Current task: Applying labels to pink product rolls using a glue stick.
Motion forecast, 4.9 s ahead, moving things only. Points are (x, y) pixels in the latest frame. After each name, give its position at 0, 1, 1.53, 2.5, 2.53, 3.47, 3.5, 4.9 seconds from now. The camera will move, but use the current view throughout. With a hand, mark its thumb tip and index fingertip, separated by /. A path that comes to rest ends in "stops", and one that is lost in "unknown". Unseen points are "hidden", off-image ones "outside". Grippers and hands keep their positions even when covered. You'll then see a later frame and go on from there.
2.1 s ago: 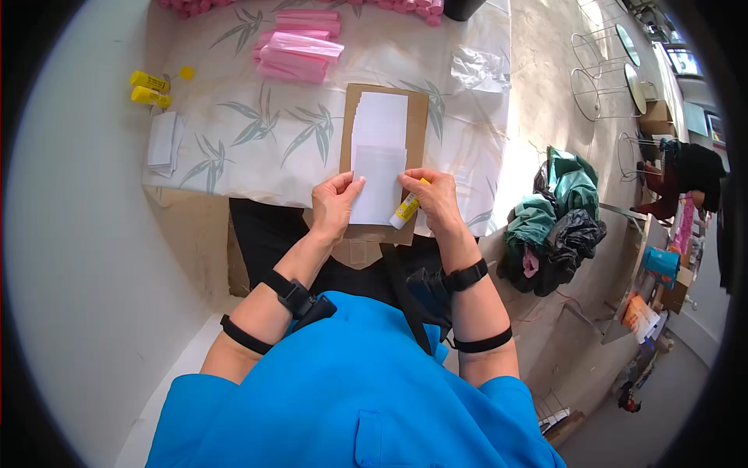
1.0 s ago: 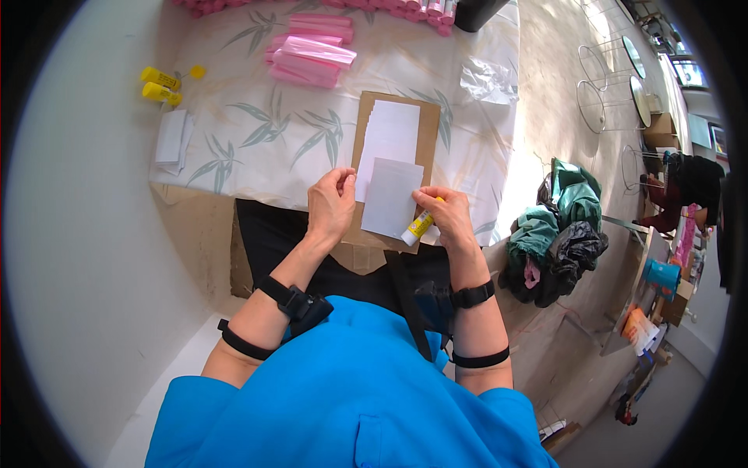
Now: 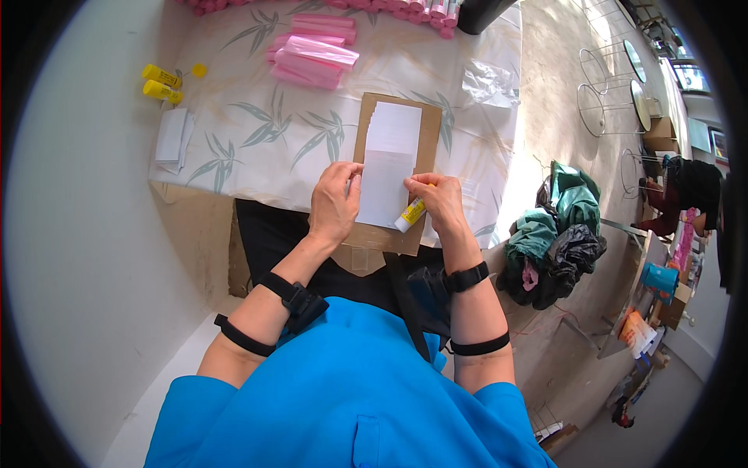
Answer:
yellow glue stick: (413, 212) (406, 208) (406, 206) (390, 205) (390, 205) (385, 207) (385, 206) (397, 238)
left hand: (357, 177)/(360, 168) (362, 164)/(381, 133) (361, 162)/(381, 132) (366, 164)/(384, 128) (367, 166)/(386, 128) (355, 144)/(378, 113) (356, 144)/(379, 113) (341, 156)/(377, 128)
right hand: (406, 180)/(408, 183) (409, 180)/(413, 181) (409, 180)/(412, 186) (384, 175)/(390, 160) (383, 176)/(390, 160) (379, 177)/(377, 154) (379, 177)/(377, 154) (392, 208)/(397, 188)

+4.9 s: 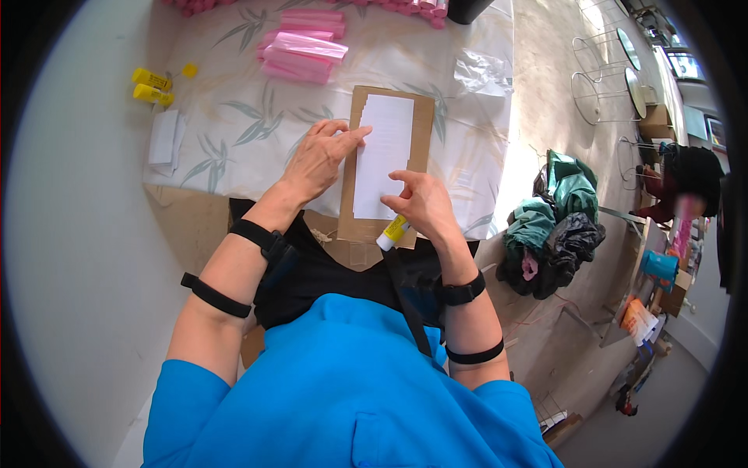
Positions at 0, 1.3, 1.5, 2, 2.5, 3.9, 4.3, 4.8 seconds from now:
yellow glue stick: (394, 232) (416, 200) (424, 187) (433, 154) (430, 150) (431, 130) stops
left hand: (335, 150)/(370, 121) (404, 214)/(410, 199) (367, 202)/(375, 192) (359, 154)/(355, 146) (358, 149)/(359, 141) (361, 122)/(358, 112) stops
right hand: (389, 201)/(393, 181) (416, 213)/(422, 190) (422, 204)/(424, 185) (436, 146)/(427, 147) (433, 142)/(424, 147) (434, 122)/(425, 127) stops

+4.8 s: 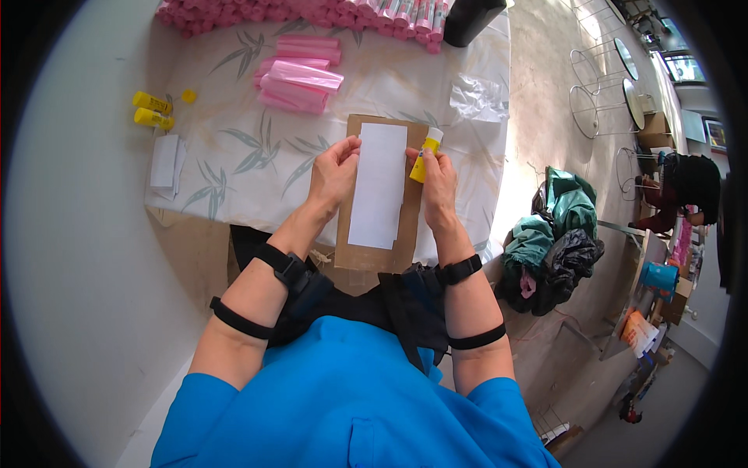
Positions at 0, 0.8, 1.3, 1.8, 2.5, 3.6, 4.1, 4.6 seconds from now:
yellow glue stick: (425, 156) (421, 207) (389, 224) (377, 219) (377, 224) (377, 228) (407, 209) (410, 205)
white paper label: (375, 211) (375, 211) (375, 211) (370, 222) (371, 222) (372, 225) stops
left hand: (356, 155)/(358, 141) (362, 214)/(349, 192) (361, 174)/(361, 164) (368, 179)/(361, 173) (369, 189)/(361, 175) (369, 186)/(361, 172) (367, 187)/(368, 175) (365, 207)/(362, 189)
right hand: (427, 148)/(420, 153) (422, 200)/(420, 203) (387, 229)/(400, 218) (382, 227)/(387, 211) (382, 230)/(386, 216) (382, 236)/(384, 220) (385, 217)/(412, 218) (388, 218)/(413, 215)

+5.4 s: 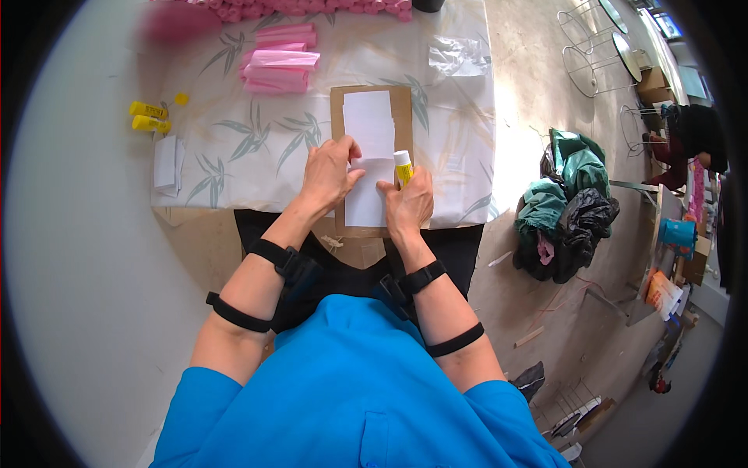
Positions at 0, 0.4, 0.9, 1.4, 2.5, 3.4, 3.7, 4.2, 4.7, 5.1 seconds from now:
yellow glue stick: (403, 170) (417, 172) (424, 172) (417, 164) (416, 157) (436, 140) (437, 128) (429, 120) (406, 105) (400, 101)
left hand: (359, 175)/(355, 157) (356, 169)/(350, 157) (361, 172)/(358, 165) (359, 168)/(355, 167) (356, 167)/(344, 154) (352, 163)/(355, 155) (334, 126)/(337, 115) (334, 130)/(339, 117) (313, 126)/(320, 111) (309, 123)/(317, 108)
right hand: (384, 186)/(408, 178) (388, 184)/(410, 180) (390, 178)/(403, 178) (396, 171)/(402, 167) (400, 167)/(409, 167) (415, 136)/(415, 142) (420, 116)/(418, 121) (396, 118)/(397, 131) (387, 101)/(390, 109) (382, 97)/(384, 105)

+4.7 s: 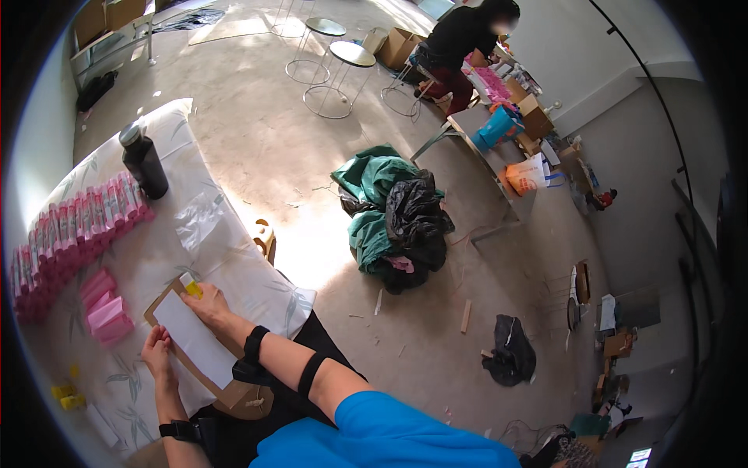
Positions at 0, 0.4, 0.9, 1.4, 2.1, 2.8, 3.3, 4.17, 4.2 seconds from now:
yellow glue stick: (193, 288) (188, 287) (181, 291) (212, 284) (152, 241) stops
left hand: (161, 340)/(158, 324) (158, 339)/(154, 324) (155, 338)/(151, 325) (179, 389)/(175, 378) (166, 386)/(148, 377) (167, 382)/(149, 377) (154, 371)/(143, 368) (190, 447)/(193, 449) (189, 444)/(192, 445)
right hand: (182, 293)/(190, 293) (177, 293)/(185, 293) (173, 296)/(184, 295) (202, 289)/(213, 289) (154, 253)/(155, 234) (172, 248)/(185, 209) (305, 352)/(296, 343) (314, 357)/(310, 340) (316, 360)/(313, 343)

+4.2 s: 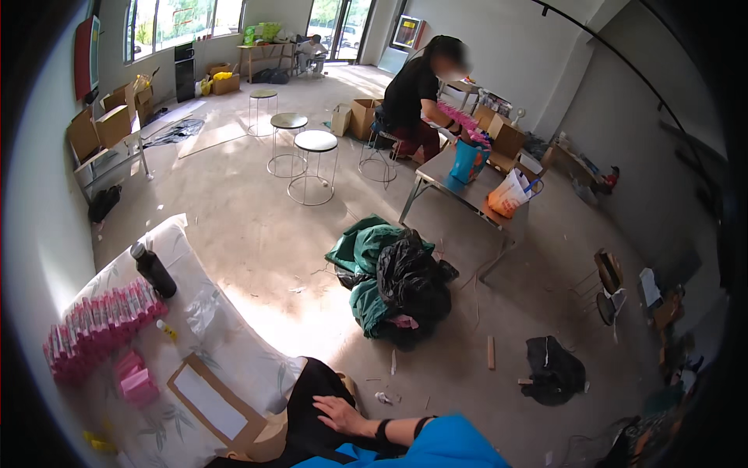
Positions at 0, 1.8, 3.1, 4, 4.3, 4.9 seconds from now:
left hand: outside outside (219, 421)/(210, 412) (189, 411)/(192, 407) (201, 420)/(207, 417) (203, 401)/(201, 398)
right hand: (319, 417)/(312, 403) (331, 411)/(316, 406) (229, 400)/(221, 398) (217, 373)/(215, 371) (226, 384)/(224, 383) (222, 392)/(213, 391)

